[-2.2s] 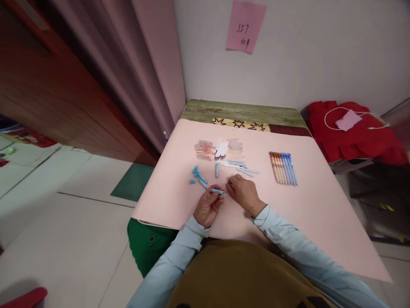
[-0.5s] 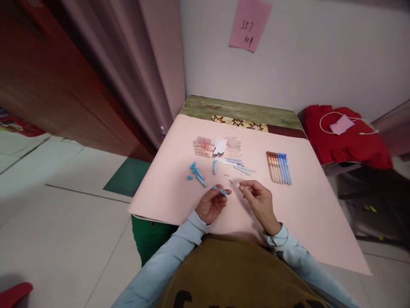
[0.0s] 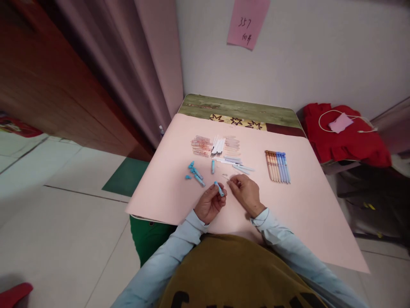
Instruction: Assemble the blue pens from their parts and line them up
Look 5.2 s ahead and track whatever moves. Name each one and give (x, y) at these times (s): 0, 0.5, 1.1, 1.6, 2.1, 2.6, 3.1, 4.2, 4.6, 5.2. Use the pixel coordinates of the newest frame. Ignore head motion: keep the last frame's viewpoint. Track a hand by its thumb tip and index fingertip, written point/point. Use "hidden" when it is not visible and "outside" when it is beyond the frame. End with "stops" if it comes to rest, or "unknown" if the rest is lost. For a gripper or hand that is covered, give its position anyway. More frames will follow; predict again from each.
left hand: (219, 186)/(222, 186) (220, 185)/(222, 186) (212, 183)/(215, 183) (216, 184)/(219, 183) (226, 194)/(227, 188) (220, 187)/(220, 185) (220, 190)/(222, 189) (219, 186)/(221, 186) stops
right hand: (231, 182)/(232, 182) (230, 181)/(232, 183) (229, 187)/(229, 186) (227, 192)/(226, 190) (238, 186)/(237, 186) (232, 195)/(232, 194) (229, 198)/(228, 198) (232, 179)/(230, 177) (237, 179)/(236, 179) (219, 167)/(218, 168)

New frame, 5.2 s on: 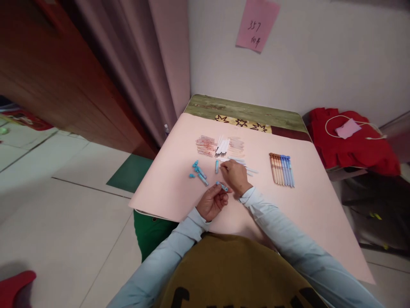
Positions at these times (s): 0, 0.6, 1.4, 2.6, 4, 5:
pale blue pen lower barrel: (244, 170) (244, 170) (244, 170) (244, 170) (244, 170) (258, 198)
white ink refill: hidden hidden hidden hidden (230, 183) (237, 195)
right hand: (223, 167)/(222, 167) (253, 175)/(253, 175) (231, 192)/(232, 191) (251, 171)/(249, 172) (233, 187)/(234, 189) (265, 206)/(263, 207)

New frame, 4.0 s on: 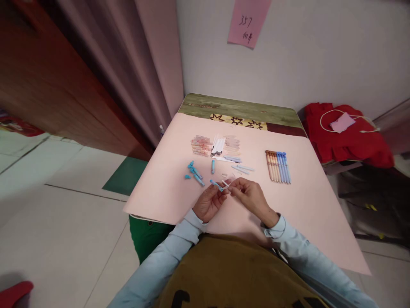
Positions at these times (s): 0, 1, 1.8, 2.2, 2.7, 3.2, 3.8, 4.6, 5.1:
pale blue pen lower barrel: (241, 170) (254, 198) (253, 208) (255, 209) (249, 205) (246, 206) (242, 201) (238, 201) (243, 200)
white ink refill: (225, 183) (234, 195) (235, 194) (235, 194) (233, 193) (233, 195) (231, 191) hidden hidden
right hand: (229, 187)/(231, 189) (261, 205)/(260, 206) (259, 215)/(258, 220) (262, 217)/(260, 222) (254, 213)/(254, 216) (250, 211)/(250, 215) (248, 209)/(245, 209) (246, 211)/(245, 210) (247, 207)/(249, 205)

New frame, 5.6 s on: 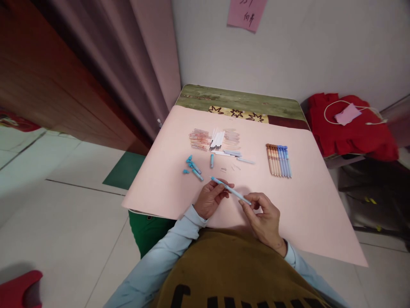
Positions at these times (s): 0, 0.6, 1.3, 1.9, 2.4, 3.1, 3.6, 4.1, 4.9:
left hand: (225, 185)/(226, 184) (227, 187)/(225, 184) (227, 188)/(226, 185) (228, 189)/(227, 187) (229, 190)/(228, 188) (229, 191)/(229, 189) (230, 192)/(231, 192) (229, 191)/(229, 190) (230, 193)/(232, 193)
right hand: (244, 202)/(246, 199) (241, 204)/(244, 191) (242, 205)/(242, 198) (241, 206)/(243, 197) (244, 204)/(240, 207) (240, 207)/(244, 196) (242, 206)/(242, 209) (240, 207)/(243, 208) (239, 207)/(240, 210)

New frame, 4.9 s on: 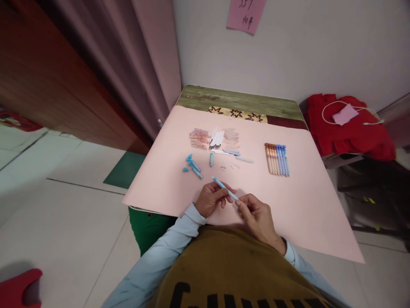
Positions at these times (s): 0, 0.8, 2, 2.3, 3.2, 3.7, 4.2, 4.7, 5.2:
blue pen upper barrel: (220, 184) (224, 183) (221, 184) (221, 184) (229, 187) (288, 159) (291, 154) (286, 152) (286, 153)
pale blue pen lower barrel: (234, 196) (236, 195) (237, 193) (237, 193) (236, 200) (290, 171) (294, 164) (288, 164) (289, 166)
small blue pen topper: (185, 169) (185, 169) (211, 178) (212, 178) (226, 178) (292, 148) (291, 146) (286, 145) (285, 147)
left hand: (229, 190)/(231, 190) (229, 192)/(226, 190) (210, 178)/(211, 173) (211, 178)/(212, 174) (229, 181)/(230, 175) (232, 188)/(234, 184) (229, 190)/(231, 190) stops
right hand: (237, 203)/(239, 207) (239, 204)/(240, 205) (244, 200)/(243, 200) (244, 200)/(243, 200) (237, 206)/(237, 203) (289, 177)/(288, 176) (295, 166)/(294, 168) (291, 163)/(291, 165) (275, 153)/(270, 153)

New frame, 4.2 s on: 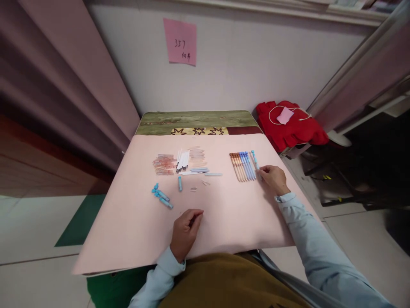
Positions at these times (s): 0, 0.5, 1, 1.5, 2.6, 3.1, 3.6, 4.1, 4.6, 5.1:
blue pen upper barrel: (165, 203) (165, 203) (165, 203) (165, 203) (161, 204) (157, 203) (177, 198) (173, 197) (174, 197) (179, 197)
blue pen upper barrel: (164, 197) (164, 197) (164, 197) (164, 197) (165, 199) (173, 187) stops
left hand: (201, 216)/(203, 215) (201, 217)/(203, 215) (201, 217)/(204, 216) (200, 218)/(203, 217) (169, 208)/(157, 201) (164, 210)/(158, 201) (182, 200)/(182, 196) (174, 197)/(177, 194) (178, 198)/(178, 195) (179, 198)/(182, 196)
right hand: (259, 171)/(260, 173) (256, 169)/(257, 170) (235, 165)/(233, 166) (220, 172)/(219, 172) (219, 175)/(218, 174) (218, 176)/(216, 175) (219, 173)/(218, 173) (217, 178)/(216, 177) (215, 180)/(214, 178) (211, 182)/(210, 181)

